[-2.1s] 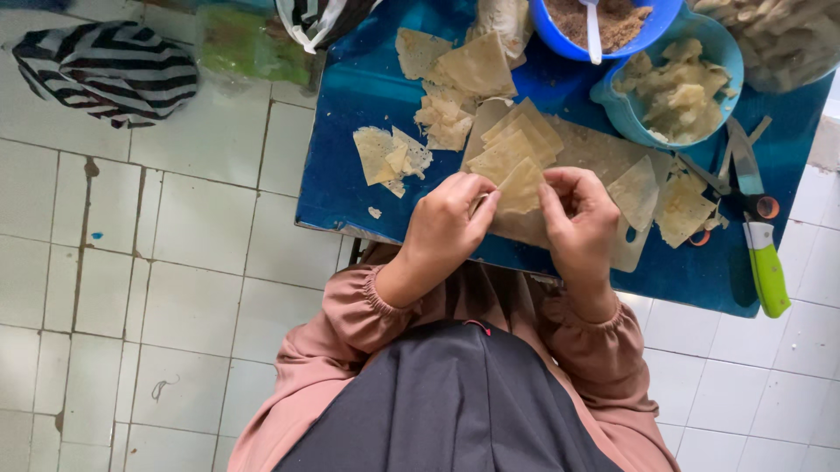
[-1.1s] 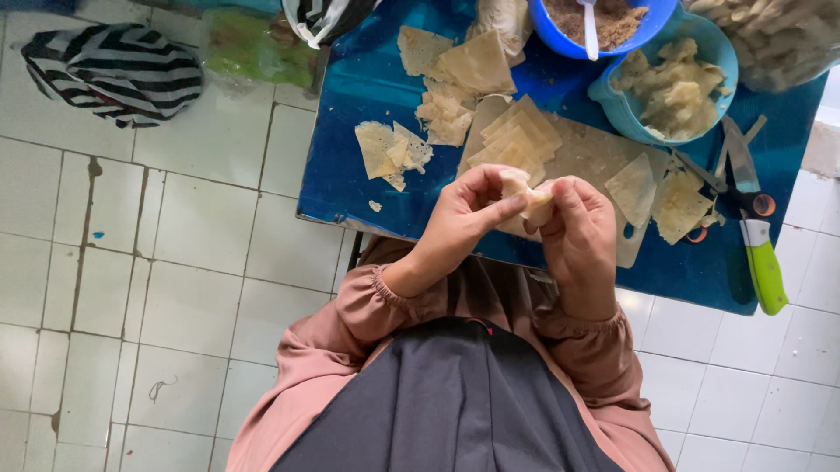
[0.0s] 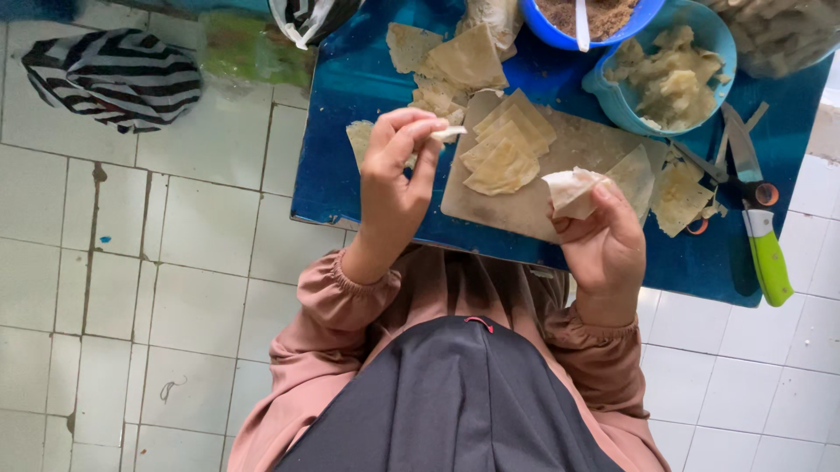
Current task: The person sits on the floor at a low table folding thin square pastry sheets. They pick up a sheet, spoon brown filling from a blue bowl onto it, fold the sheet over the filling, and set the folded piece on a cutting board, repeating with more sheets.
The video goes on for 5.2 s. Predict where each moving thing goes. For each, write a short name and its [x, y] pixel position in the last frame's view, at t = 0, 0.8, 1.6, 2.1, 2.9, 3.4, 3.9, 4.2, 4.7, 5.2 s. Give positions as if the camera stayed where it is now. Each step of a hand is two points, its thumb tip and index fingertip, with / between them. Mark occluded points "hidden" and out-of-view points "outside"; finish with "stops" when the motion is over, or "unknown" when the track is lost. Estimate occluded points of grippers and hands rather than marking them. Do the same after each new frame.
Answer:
thin pastry sheet: [574, 191] [546, 224] [550, 200] [498, 204] [493, 199] [488, 200] [499, 193] hidden hidden hidden
fan-shaped pastry sheet: [633, 180] [633, 180] [615, 188] [565, 191] [425, 228] [437, 213] [493, 234] [508, 222] [507, 203] [508, 201]
left hand: [443, 142]/[446, 123] [533, 213]/[549, 199] [533, 194]/[529, 182] [483, 186]/[471, 157] [427, 223]/[431, 196] [445, 217]/[443, 206] [489, 225]/[491, 214] [488, 213]/[489, 197] [484, 205]/[486, 196] [491, 208]/[490, 197]
right hand: [604, 189]/[587, 176] [566, 224]/[567, 203] [623, 178]/[619, 167] [586, 186]/[597, 165] [513, 202]/[522, 196] [513, 203]/[514, 194] [535, 205]/[528, 191] [525, 216]/[526, 210] [565, 174]/[567, 159] [633, 120]/[639, 130]

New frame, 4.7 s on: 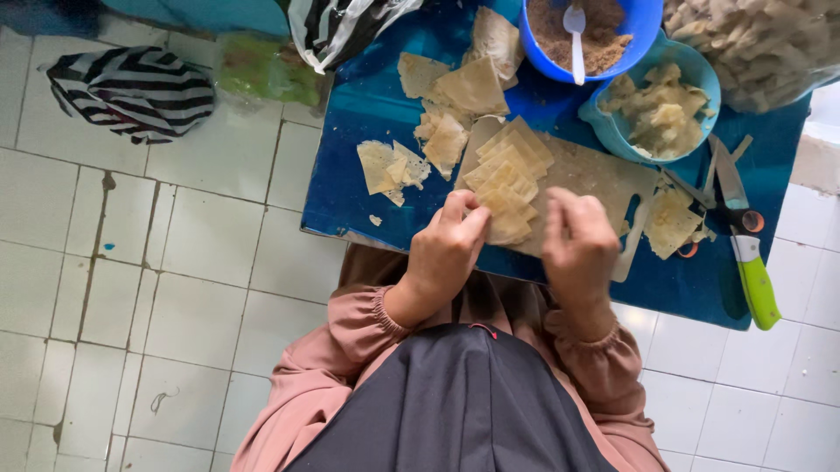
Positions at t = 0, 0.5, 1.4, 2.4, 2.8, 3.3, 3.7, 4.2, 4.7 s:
fan-shaped pastry sheet: [507, 223] [505, 221] [501, 226] [506, 220] [506, 221] [496, 224] [502, 221] [576, 211] [576, 211]
torn pastry sheets: [381, 167] [381, 167] [381, 167] [381, 167] [381, 167] [381, 167] [381, 167] [381, 167] [411, 162]
left hand: [485, 225]/[487, 216] [491, 227]/[490, 217] [488, 235]/[491, 218] [485, 238]/[490, 224] [486, 234]/[488, 222] [488, 194]/[481, 190] [488, 189]/[477, 186] [465, 184]/[462, 177] [420, 161]/[416, 157]
right hand: [561, 198]/[564, 183] [626, 149]/[632, 159] [552, 235]/[509, 195] [567, 168]/[521, 134] [581, 163]/[563, 124] [517, 242]/[517, 213] [531, 250]/[514, 230] [611, 231]/[626, 206] [597, 234]/[640, 200]

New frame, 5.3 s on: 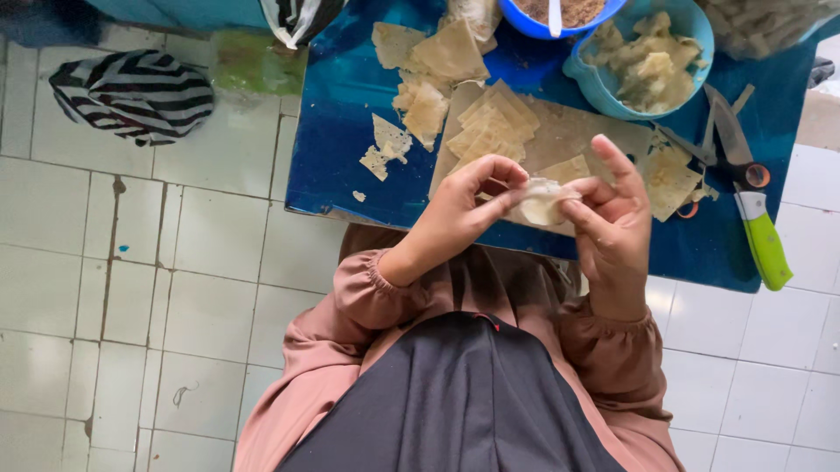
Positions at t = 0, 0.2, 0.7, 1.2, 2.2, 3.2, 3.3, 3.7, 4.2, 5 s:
torn pastry sheets: [541, 202] [541, 178] [378, 176] [324, 144] [538, 214] [324, 191] [334, 185] [377, 136] [346, 127] [324, 127]
left hand: [516, 196]/[520, 183] [497, 183]/[514, 191] [373, 188]/[373, 175] [315, 152]/[315, 141] [524, 223]/[535, 201] [320, 192]/[317, 181] [328, 182]/[327, 172] [367, 126]/[367, 114] [337, 124]/[327, 104] [336, 136]/[318, 104]
right hand: [568, 205]/[602, 141] [547, 197]/[594, 159] [428, 146]/[404, 92] [412, 118]/[393, 24] [545, 227]/[610, 164] [599, 136]/[641, 87] [588, 159]/[586, 128] [529, 192]/[543, 155] [406, 181]/[395, 125] [575, 170]/[641, 113]

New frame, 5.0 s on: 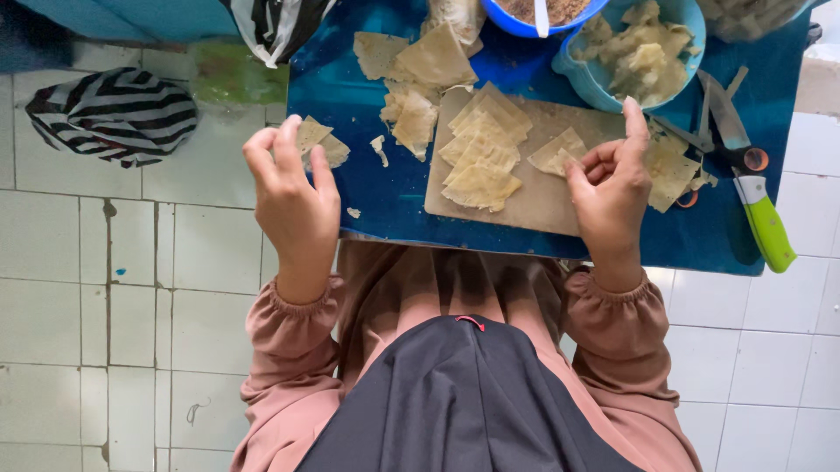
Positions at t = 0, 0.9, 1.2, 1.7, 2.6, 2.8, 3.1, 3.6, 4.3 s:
white plastic spoon: [541, 14] outside outside outside outside [650, 3] [639, 156] [598, 186] [646, 81]
fan-shaped pastry sheet: [558, 153] [584, 161] [584, 156] [582, 156] [580, 157] [577, 158] [569, 162] stops
left hand: [325, 150]/[304, 119] [563, 151]/[567, 134] [563, 141]/[563, 131] [567, 140]/[568, 137] [559, 157]/[554, 147] [556, 157]/[549, 148] [545, 158]/[537, 154] [531, 160]/[526, 155] [546, 162]/[545, 158]
right hand: [569, 163]/[633, 102] [542, 21]/outside outside outside outside outside [698, 165]/[670, 146] [628, 211]/[618, 192] [715, 95]/[683, 76]

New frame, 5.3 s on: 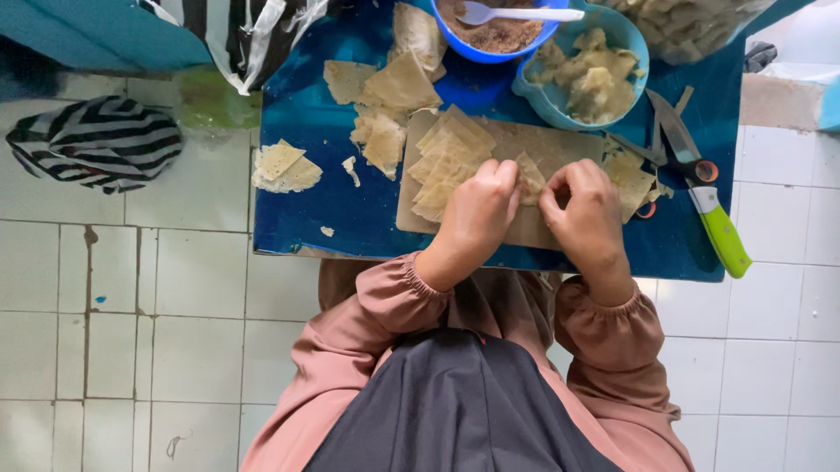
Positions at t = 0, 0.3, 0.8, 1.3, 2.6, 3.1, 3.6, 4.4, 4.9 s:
fan-shaped pastry sheet: [529, 180] [527, 178] [526, 178] [521, 172] [519, 169] [526, 169] [529, 164] [521, 151] [523, 140]
left hand: [521, 185]/[511, 180] [517, 181]/[506, 179] [517, 185]/[521, 162] [500, 201]/[504, 193] [511, 160]/[509, 153] [507, 172]/[507, 167] [517, 169]/[529, 156] [440, 148]/[435, 91] [348, 180]/[321, 131]
right hand: [545, 191]/[555, 191] [555, 180]/[563, 161] [537, 195]/[532, 183] [527, 197]/[528, 188] [529, 175]/[538, 174] [529, 178]/[534, 168] [522, 175]/[528, 169] [533, 170]/[530, 140] [530, 149]/[535, 139]

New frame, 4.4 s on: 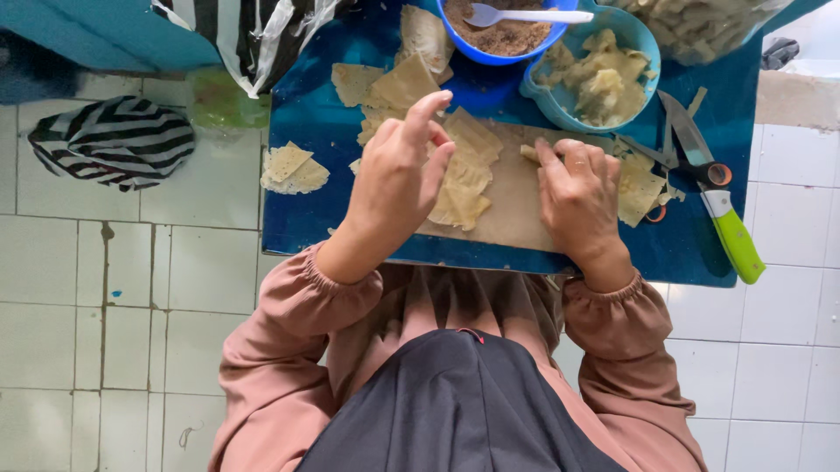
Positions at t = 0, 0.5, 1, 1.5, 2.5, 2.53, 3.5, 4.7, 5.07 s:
white plastic spoon: [526, 16] [526, 16] [526, 16] [526, 16] [526, 3] outside [588, 94] [573, 219] [577, 17]
thin pastry sheet: [462, 206] [462, 206] [462, 206] [460, 206] [548, 203] [549, 202] [524, 206] [519, 211] [527, 208]
left hand: [448, 150]/[443, 94] [357, 182]/[330, 134] [373, 206]/[364, 179] [443, 196]/[438, 193] [522, 211]/[515, 205] [522, 209]/[519, 204] [499, 203]/[496, 192] [502, 211]/[504, 184] [511, 209]/[514, 186]
right hand: [541, 172]/[539, 142] [539, 151]/[544, 141] outside [503, 226]/[483, 207] [562, 1]/outside outside [673, 92]/[645, 92] [633, 227]/[613, 222] [657, 25]/[623, 25]

